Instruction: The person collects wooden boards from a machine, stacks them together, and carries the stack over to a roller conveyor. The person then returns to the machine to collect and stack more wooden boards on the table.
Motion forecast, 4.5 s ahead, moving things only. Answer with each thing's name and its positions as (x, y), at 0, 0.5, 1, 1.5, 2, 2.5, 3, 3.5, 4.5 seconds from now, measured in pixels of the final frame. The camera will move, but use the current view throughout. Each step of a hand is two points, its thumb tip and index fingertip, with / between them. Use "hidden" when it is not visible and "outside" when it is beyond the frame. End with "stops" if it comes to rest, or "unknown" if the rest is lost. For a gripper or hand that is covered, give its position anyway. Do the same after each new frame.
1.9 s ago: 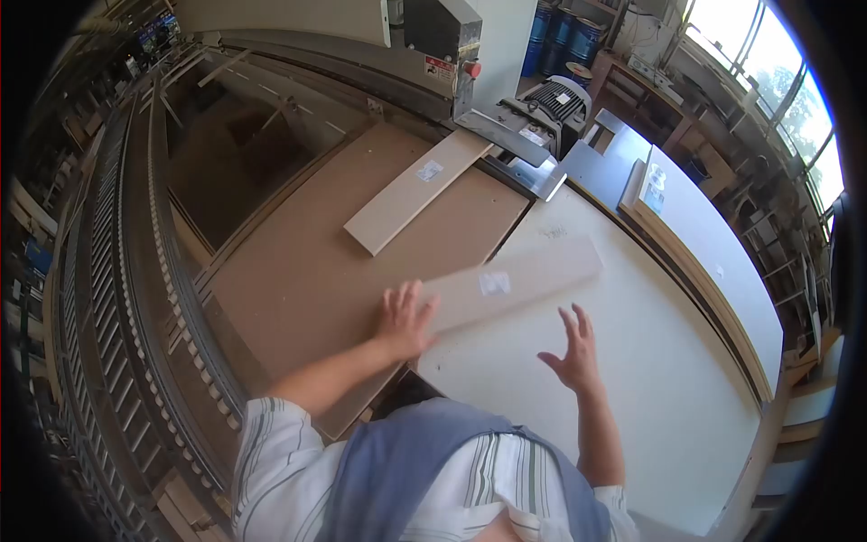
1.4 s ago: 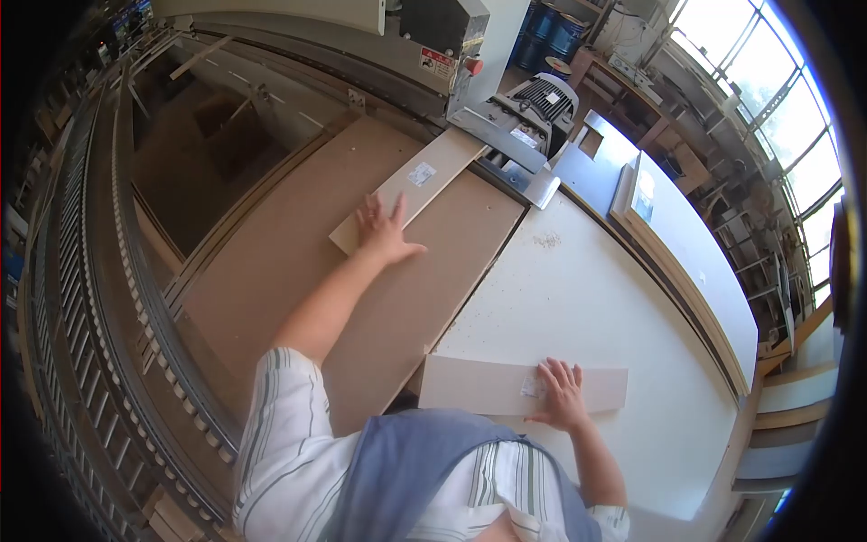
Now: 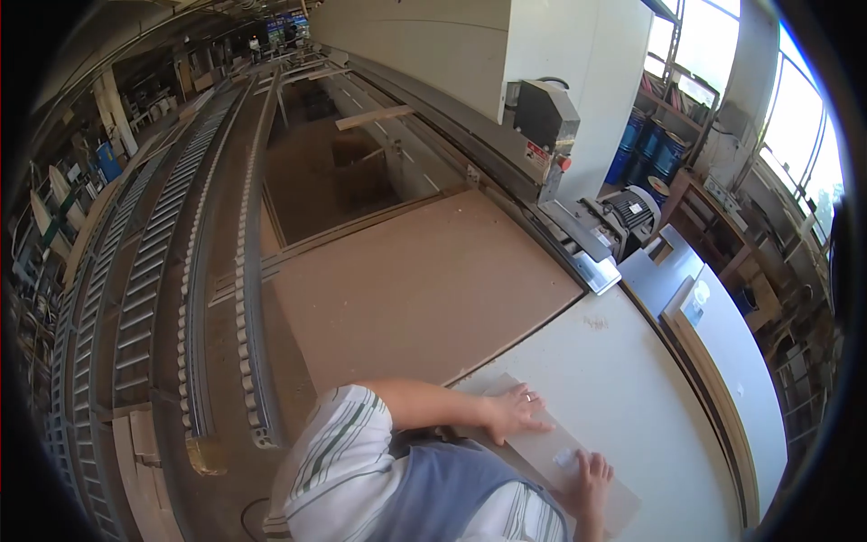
narrow beige wooden board with label: (559, 454) (541, 441) (533, 437) (535, 441) (541, 436) (544, 441) (549, 443) (619, 497) hidden
narrow beige wooden board with label: (374, 118) (374, 118) (374, 118) (374, 118) (374, 118) (491, 213) (552, 275) (648, 405) (615, 463)
left hand: (499, 442)/(549, 427) (490, 434)/(541, 417) (491, 441)/(544, 419) (494, 443)/(545, 417) (464, 272)/(458, 271) (452, 255)/(438, 220) (465, 317)/(473, 278) (490, 406)/(538, 376) (501, 427)/(546, 405)
right hand: (548, 493)/(578, 457) (549, 475)/(564, 441) (544, 467)/(556, 434) (542, 461)/(546, 435) (545, 461)/(549, 433) (532, 470)/(547, 433) (537, 470)/(554, 432) (560, 465)/(595, 434) (524, 457)/(557, 424)

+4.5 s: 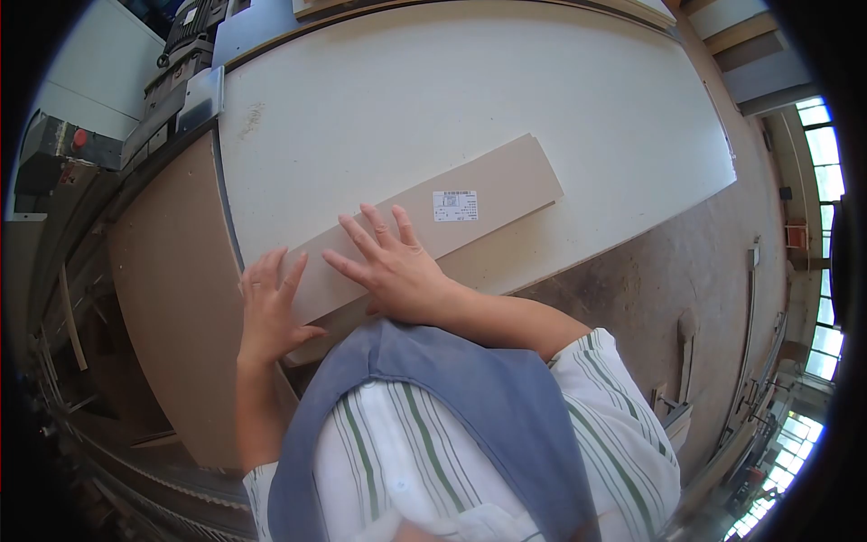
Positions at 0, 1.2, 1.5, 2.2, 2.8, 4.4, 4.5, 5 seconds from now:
narrow beige wooden board with label: (413, 228) (298, 299) (310, 286) (342, 269) (375, 261) hidden hidden hidden
narrow beige wooden board with label: (70, 318) (70, 318) (87, 304) (118, 271) (230, 260) (364, 261) (360, 266) (336, 275)
left hand: (325, 321)/(303, 258) (182, 277)/(153, 263) (125, 306)/(103, 308) (169, 299)/(131, 289) (246, 377)/(193, 340) outside outside unknown
right hand: (374, 300)/(332, 254) (335, 277)/(327, 231) (334, 274)/(330, 231) (339, 269)/(332, 231) (472, 150)/(460, 124) (390, 219)/(386, 187) (351, 244)/(351, 218) (326, 257)/(333, 233)

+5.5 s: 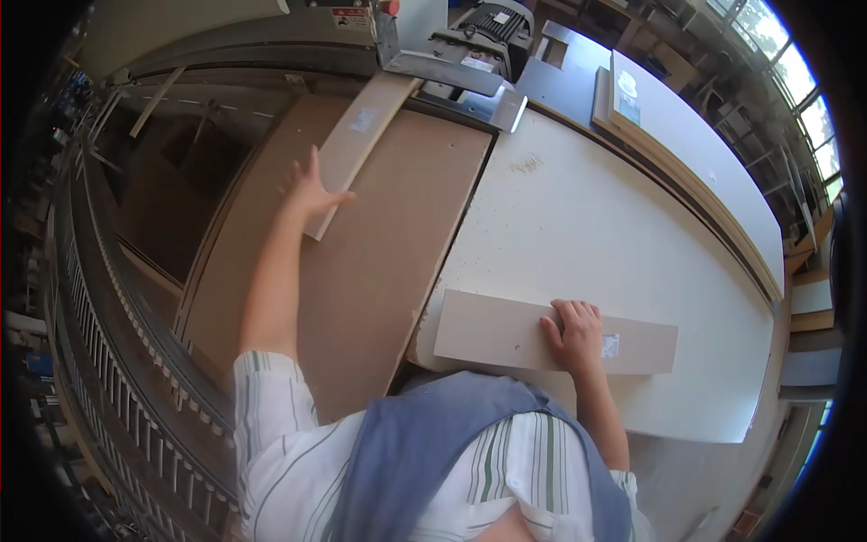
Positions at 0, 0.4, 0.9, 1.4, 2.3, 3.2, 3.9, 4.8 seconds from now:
narrow beige wooden board with label: (555, 336) (559, 336) (593, 367) hidden hidden hidden hidden hidden
narrow beige wooden board with label: (352, 142) (383, 167) (549, 313) (570, 345) (569, 343) (564, 341) (608, 355) hidden
narrow beige wooden board with label: (157, 100) (157, 100) (157, 100) (157, 100) (157, 100) (333, 122) (681, 307) (732, 371)
left hand: (347, 196)/(312, 146) (366, 228)/(343, 184) (447, 356)/(478, 292) (499, 372)/(545, 328) (315, 179)/(291, 145) (334, 173)/(313, 134) (431, 338)/(469, 268) (517, 375)/(567, 337)
right hand: (545, 321)/(556, 308) (547, 322)/(558, 305) (610, 355)/(630, 339) (604, 350)/(620, 323) (577, 322)/(588, 308) (575, 324)/(586, 310) (613, 348)/(632, 332) (592, 348)/(609, 311)

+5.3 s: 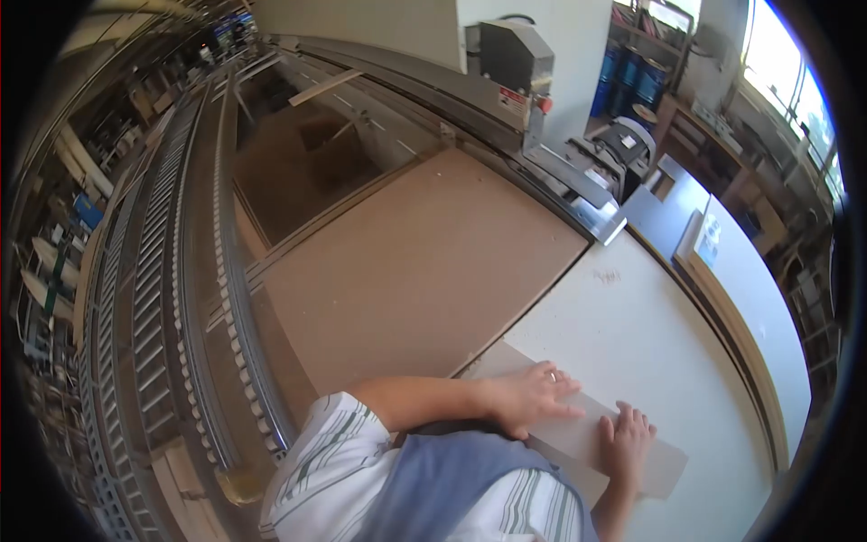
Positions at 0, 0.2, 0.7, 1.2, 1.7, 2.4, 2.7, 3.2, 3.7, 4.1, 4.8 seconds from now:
narrow beige wooden board with label: (325, 87) (325, 87) (325, 87) (325, 87) (325, 87) (325, 87) (448, 173) (502, 218) (611, 370) (685, 463) (636, 447)
left hand: (526, 433)/(579, 409) (527, 438)/(577, 410) (529, 444)/(576, 410) (531, 443)/(574, 406) (487, 402)/(514, 354) (389, 206)/(372, 179) (417, 213)/(406, 179) (455, 268)/(458, 225) (473, 357)/(529, 314) (515, 418)/(569, 392) (531, 413)/(566, 371)
right hand: (605, 422)/(619, 409) (608, 417)/(616, 416) (612, 414)/(615, 423) (612, 417)/(617, 419) (651, 439)/(661, 434) (612, 413)/(621, 403) (612, 412)/(618, 406) (611, 412)/(617, 406) (631, 441)/(649, 432) (670, 464)/(684, 459) (679, 477)/(676, 479)

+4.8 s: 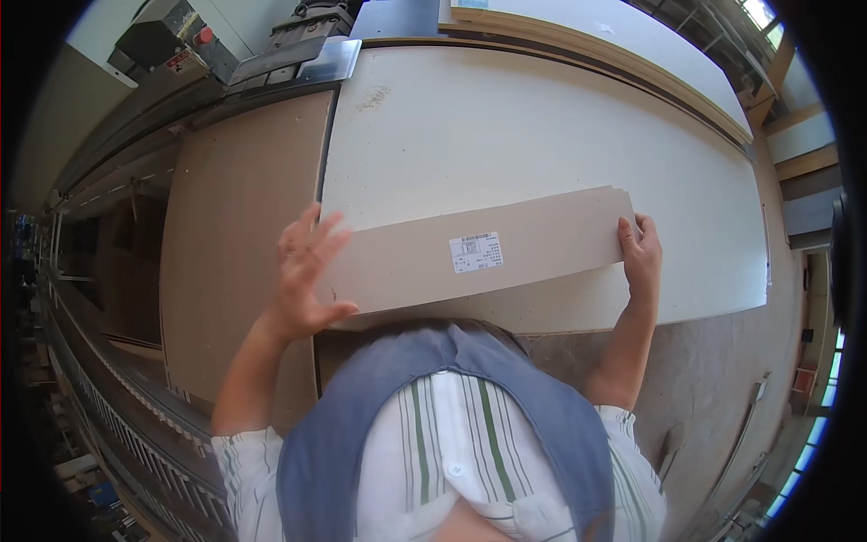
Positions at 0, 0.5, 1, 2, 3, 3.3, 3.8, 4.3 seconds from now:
narrow beige wooden board with label: (477, 252) (409, 274) (432, 296) (479, 436) outside outside outside outside
left hand: (359, 298)/(349, 230) (290, 270)/(328, 263) (300, 337)/(319, 319) (472, 502)/(462, 484) outside outside outside outside
right hand: (626, 217)/(626, 218) (644, 204)/(613, 203) (621, 179)/(598, 188) (471, 253)/(441, 265) outside outside outside outside

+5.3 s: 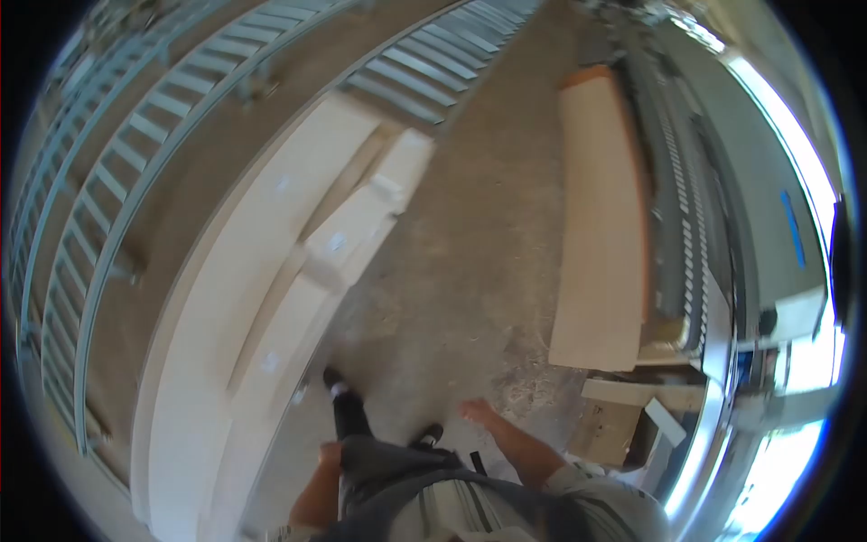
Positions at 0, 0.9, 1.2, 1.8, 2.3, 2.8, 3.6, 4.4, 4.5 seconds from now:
left hand: (329, 436)/(328, 440) (580, 431)/(571, 430) (644, 429)/(636, 431) (690, 417)/(688, 416) (717, 386)/(724, 375) (717, 368)/(719, 352) (717, 366)/(720, 356) (711, 367)/(714, 363) (711, 385)/(716, 385)
right hand: (458, 404)/(457, 411) (627, 491)/(624, 490) (681, 480)/(672, 476) (701, 449)/(696, 447) (710, 428)/(706, 430) (712, 426)/(708, 429) (714, 424)/(711, 427) (707, 440)/(704, 442) (703, 447)/(700, 449)

